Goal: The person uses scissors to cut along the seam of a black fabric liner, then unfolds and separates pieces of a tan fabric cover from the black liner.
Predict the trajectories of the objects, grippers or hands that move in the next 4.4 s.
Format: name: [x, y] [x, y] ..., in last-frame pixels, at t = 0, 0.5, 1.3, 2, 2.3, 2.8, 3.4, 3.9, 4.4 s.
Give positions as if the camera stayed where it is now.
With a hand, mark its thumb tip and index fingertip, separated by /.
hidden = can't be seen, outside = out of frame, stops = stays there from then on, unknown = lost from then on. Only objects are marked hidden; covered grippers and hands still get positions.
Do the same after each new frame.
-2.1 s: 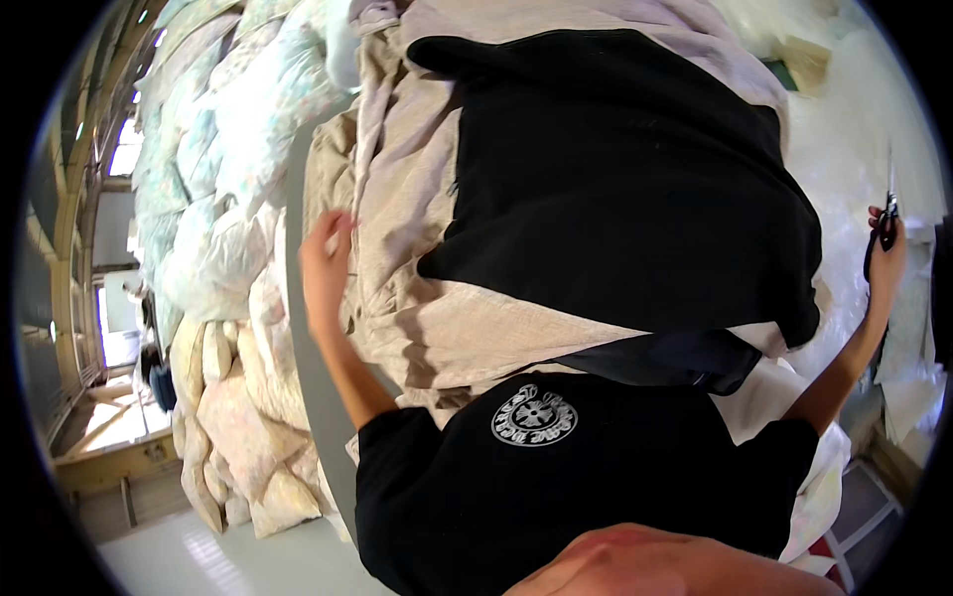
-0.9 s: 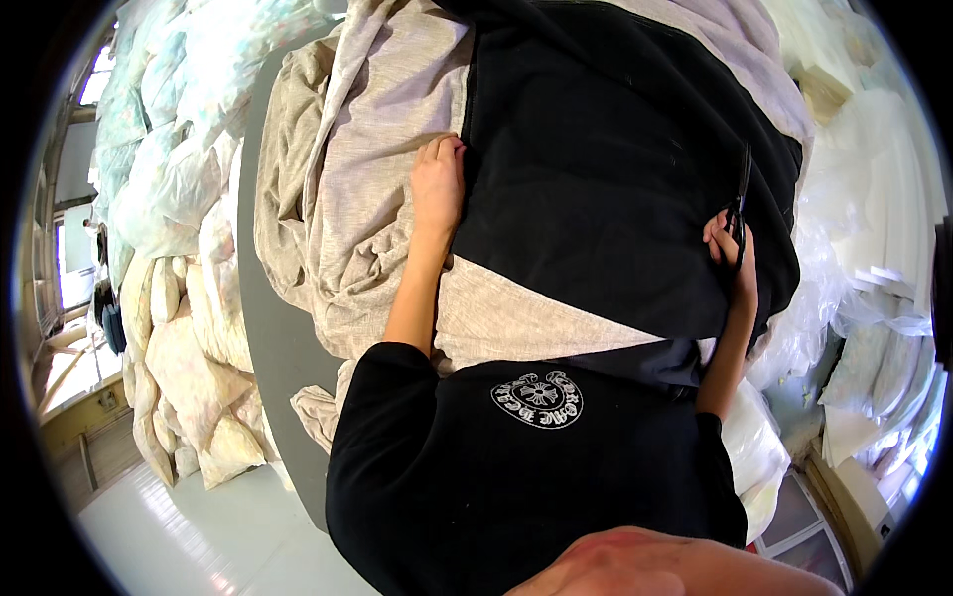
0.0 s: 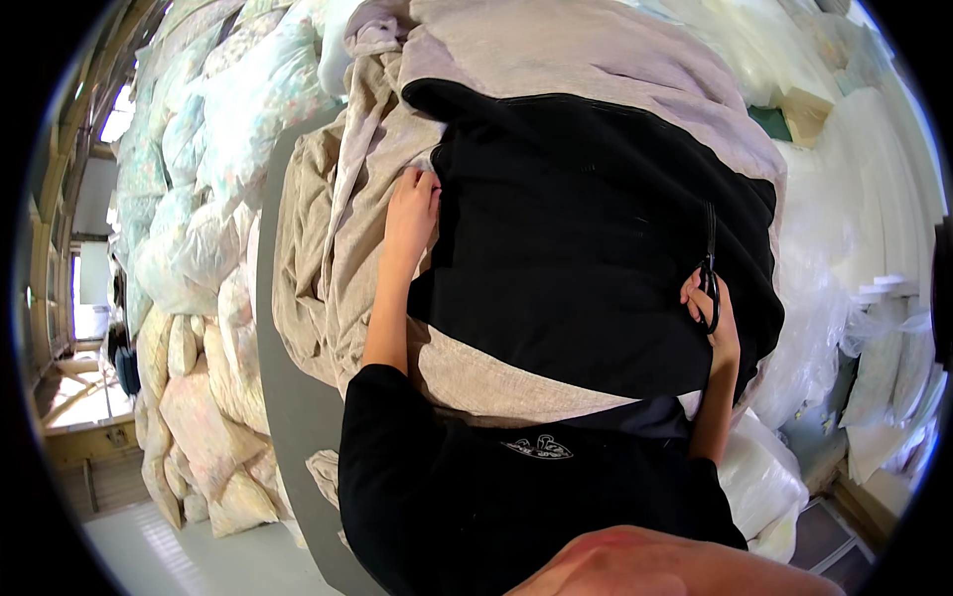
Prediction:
black scissors: [709, 268] [716, 266] [718, 265] [638, 176] outside outside [829, 127] [555, 118] [482, 199]
tan fabric cover with black liner: [573, 238] [569, 240] [574, 236] [637, 190] [596, 208] [607, 232] [551, 270] [586, 236] [589, 213]
left hand: [438, 185]/[434, 180] [436, 161]/[431, 154] [443, 181]/[434, 173] [439, 182]/[434, 173] [432, 181]/[427, 173] [436, 181]/[431, 174] [437, 181]/[432, 173] [423, 177]/[420, 172] [434, 177]/[435, 172]
right hand: [687, 283]/[693, 281] [696, 282]/[699, 279] [698, 280]/[703, 276] [629, 310]/[661, 205] outside/[412, 477] outside/[592, 551] [719, 334]/[777, 165] [541, 187]/[565, 144] [495, 226]/[498, 200]

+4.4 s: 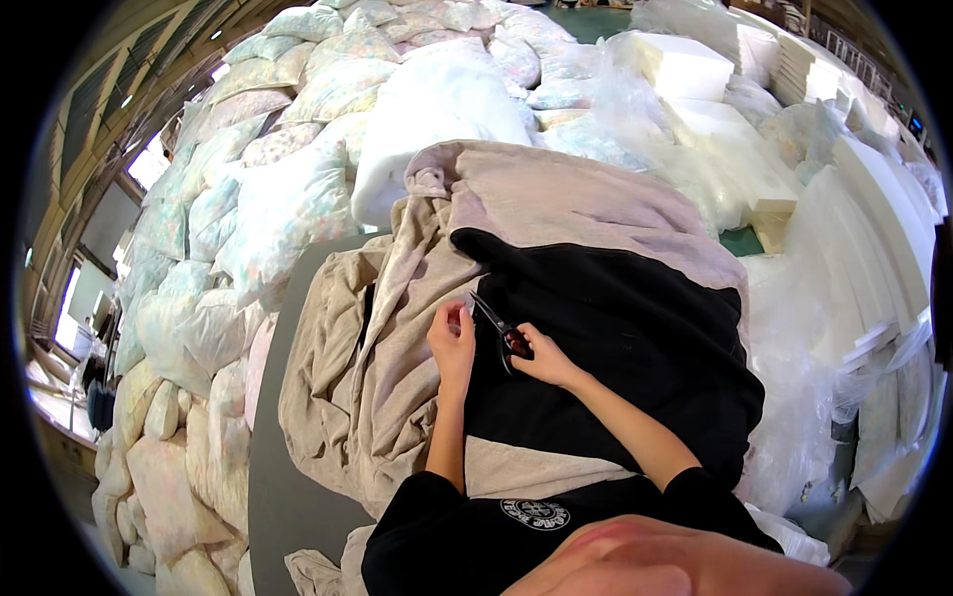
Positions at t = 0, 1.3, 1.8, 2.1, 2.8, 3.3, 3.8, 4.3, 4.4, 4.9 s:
black scissors: [500, 328] hidden hidden [517, 323] [516, 324] [519, 320] [524, 322] [525, 320] [506, 318] [447, 373]
tan fabric cover with black liner: [588, 335] [661, 368] [661, 368] [661, 368] [661, 368] [661, 368] [661, 368] [595, 352] [590, 349] [567, 361]
left hand: [468, 304]/[468, 300] [632, 324]/[683, 312] [643, 338]/[686, 327] [723, 442]/[756, 423] [726, 494]/[718, 478] [643, 482]/[669, 508] [660, 436]/[654, 429] [492, 398]/[469, 400] [484, 409]/[465, 410] [474, 449]/[451, 462]
right hand: [510, 351]/[513, 329] [516, 344]/[517, 305] [516, 350]/[519, 322] [517, 348]/[523, 332] [519, 350]/[524, 335] [523, 347]/[526, 334] [517, 347]/[525, 331] [508, 343]/[529, 334] [493, 346]/[514, 327] [465, 388]/[469, 365]

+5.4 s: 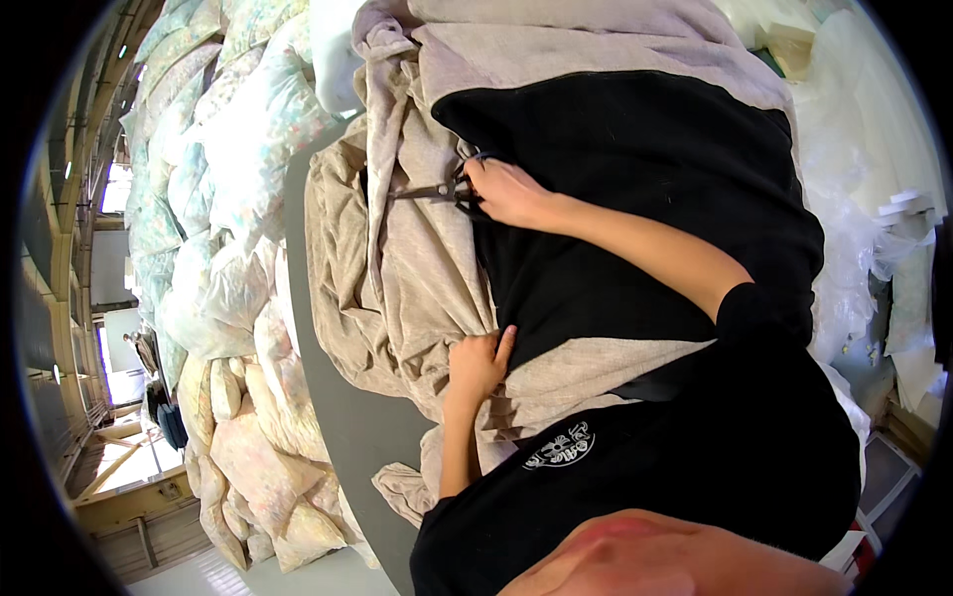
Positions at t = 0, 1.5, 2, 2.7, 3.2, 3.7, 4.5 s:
black scissors: [450, 191] [627, 87] [703, 191] [703, 198] [706, 200] [710, 200] [584, 125]
tan fabric cover with black liner: [610, 186] [617, 202] [659, 227] [666, 224] [666, 224] [666, 224] [651, 223]
left hand: [514, 326]/[496, 347] [377, 93]/[375, 102] [518, 89]/[529, 59] [712, 454]/[779, 448] [693, 528]/[783, 498] [531, 103]/[539, 92] [545, 93]/[559, 98]
right hand: [485, 189]/[479, 171] [629, 109]/[638, 100] [689, 221]/[703, 215] [686, 219]/[695, 217] [688, 218]/[697, 217] [691, 219]/[699, 218] [600, 148]/[618, 132]

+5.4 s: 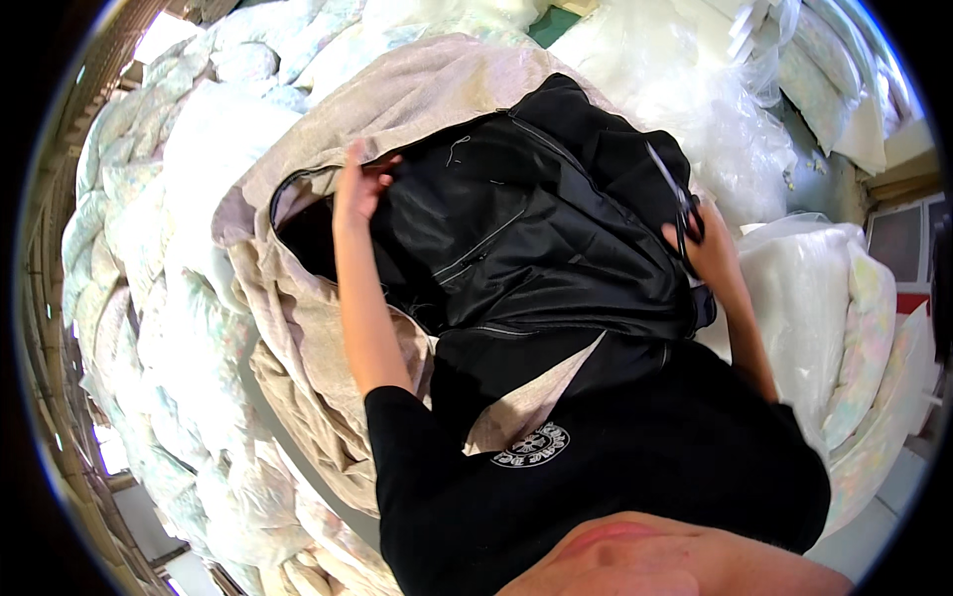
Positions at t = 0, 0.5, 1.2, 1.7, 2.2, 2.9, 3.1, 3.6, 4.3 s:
black scissors: [683, 209] [580, 115] [752, 306] [601, 192] [649, 259] [589, 197] [542, 235] [440, 237] [551, 147]
tan fabric cover with black liner: [514, 231] [504, 219] [532, 226] [488, 248] [469, 296] [490, 269] [492, 269] [486, 280] [496, 259]
left hand: [359, 138]/[376, 139] [476, 87]/[498, 93] [470, 62]/[482, 61] [462, 328]/[451, 337] [375, 417]/[375, 423] [472, 263]/[471, 250] [467, 262]/[462, 255] [466, 265]/[457, 266] [465, 267]/[463, 258]
right hand: [664, 226]/[692, 221] [569, 139]/[585, 130] [737, 309]/[746, 314] [609, 220]/[616, 195] [656, 277]/[658, 246] [592, 232]/[598, 200] [536, 257]/[550, 235] [460, 257]/[470, 237] [591, 165]/[585, 144]

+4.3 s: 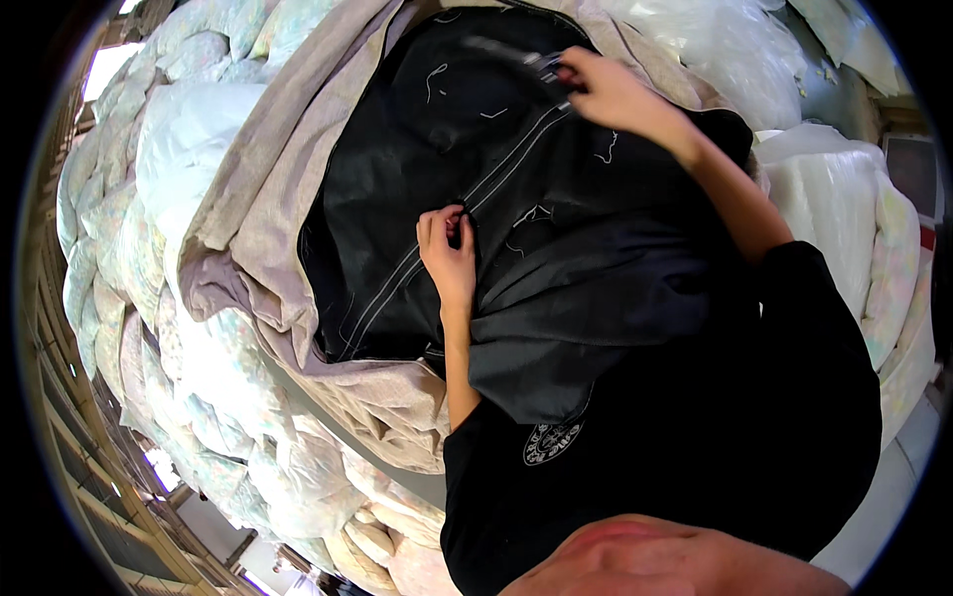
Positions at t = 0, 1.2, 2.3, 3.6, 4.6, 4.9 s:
black scissors: [543, 64] [632, 58] [690, 69] [674, 87] [660, 114] [678, 105]
tan fabric cover with black liner: [499, 201] [472, 211] [533, 176] [530, 193] [532, 194] [525, 198]
left hand: [464, 215]/[461, 206] [359, 298]/[359, 300] [663, 168]/[630, 120] [670, 184]/[665, 154] [701, 174]/[681, 130] [706, 177]/[689, 127]
right hand: [595, 80]/[585, 57] [632, 60]/[633, 41] [689, 92]/[681, 74] [698, 107]/[701, 87] [678, 128]/[686, 120] [702, 127]/[682, 114]

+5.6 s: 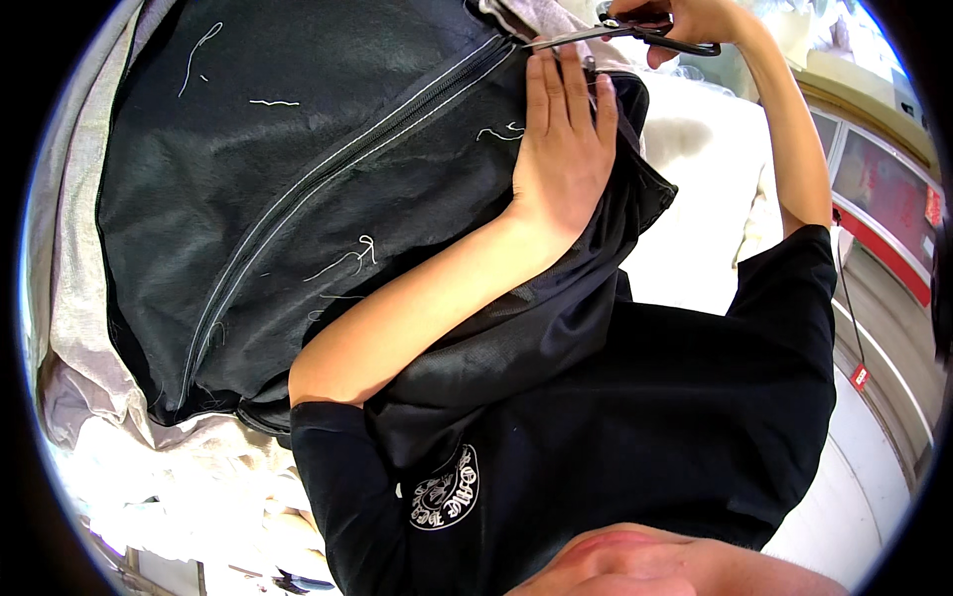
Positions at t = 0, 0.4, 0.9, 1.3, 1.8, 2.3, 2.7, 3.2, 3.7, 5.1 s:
black scissors: [618, 30] [608, 29] [573, 28] [562, 37] [556, 50] [560, 38] [572, 53] [561, 68] [559, 57] [542, 69]
left hand: [594, 127]/[598, 79] [592, 138]/[594, 95] [601, 164]/[582, 85] [593, 163]/[578, 90] [590, 165]/[565, 106] [577, 168]/[563, 112] [588, 171]/[568, 102] [592, 175]/[572, 107] [588, 166]/[574, 103] [581, 166]/[563, 104]
right hand: [638, 64]/[608, 25] [631, 74]/[597, 35] [605, 55]/[576, 32] [596, 53]/[563, 33] [587, 60]/[560, 44] [582, 46]/[569, 39] [609, 52]/[599, 36] [588, 80]/[580, 39] [591, 75]/[584, 46] [575, 86]/[565, 67]

